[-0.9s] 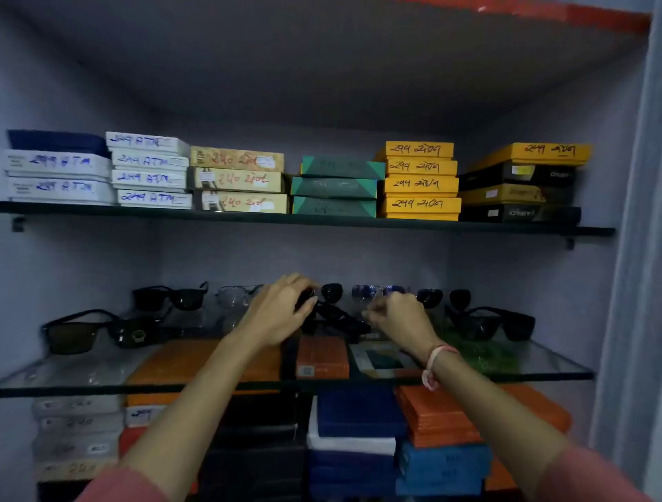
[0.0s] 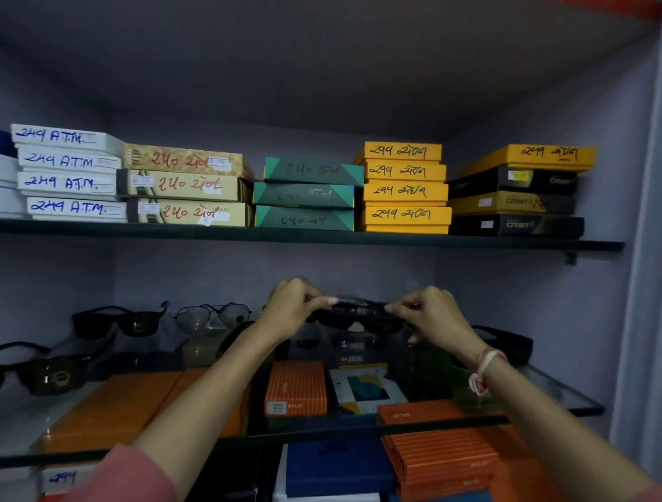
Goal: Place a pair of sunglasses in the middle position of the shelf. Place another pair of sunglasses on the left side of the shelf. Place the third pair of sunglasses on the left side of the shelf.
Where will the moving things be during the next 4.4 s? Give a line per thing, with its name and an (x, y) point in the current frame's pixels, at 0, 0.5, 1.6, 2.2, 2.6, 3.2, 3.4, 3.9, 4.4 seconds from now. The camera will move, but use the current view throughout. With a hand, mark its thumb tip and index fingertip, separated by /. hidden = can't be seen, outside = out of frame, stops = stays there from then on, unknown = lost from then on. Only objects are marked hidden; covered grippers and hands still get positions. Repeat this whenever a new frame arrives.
black sunglasses: (358, 317) (380, 336) (386, 349) stops
dark rectangular sunglasses: hidden hidden (258, 338) (257, 334) (259, 319) (275, 330) (277, 321) (305, 342) (305, 353)
left hand: (338, 301)/(331, 302) (336, 307)/(330, 318) (264, 328)/(238, 323) (219, 337)/(191, 332) (244, 296)/(232, 305) (264, 322)/(254, 326) (273, 321)/(262, 332) (263, 313)/(253, 330) (263, 333)/(248, 335)
right hand: (387, 305)/(388, 312) (418, 311)/(441, 324) (322, 314)/(336, 310) (276, 330)/(280, 332) (272, 312)/(277, 318) (304, 313)/(301, 308) (306, 300)/(304, 297) (319, 317)/(344, 319) (329, 329)/(345, 324)

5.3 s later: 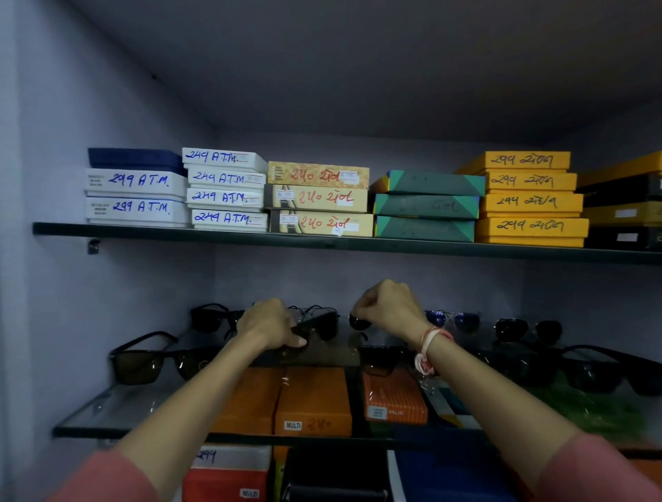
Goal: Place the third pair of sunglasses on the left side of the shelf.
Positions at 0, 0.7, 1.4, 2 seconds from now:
brown-tinted sunglasses: (305, 331) (297, 319) (284, 352) (286, 359)
left hand: (306, 342)/(292, 330) (290, 306)/(280, 316) (254, 325)/(243, 323) (261, 326)/(242, 333)
right hand: (356, 309)/(356, 308) (322, 296)/(334, 299) (332, 322)/(349, 324) (327, 331)/(350, 340)

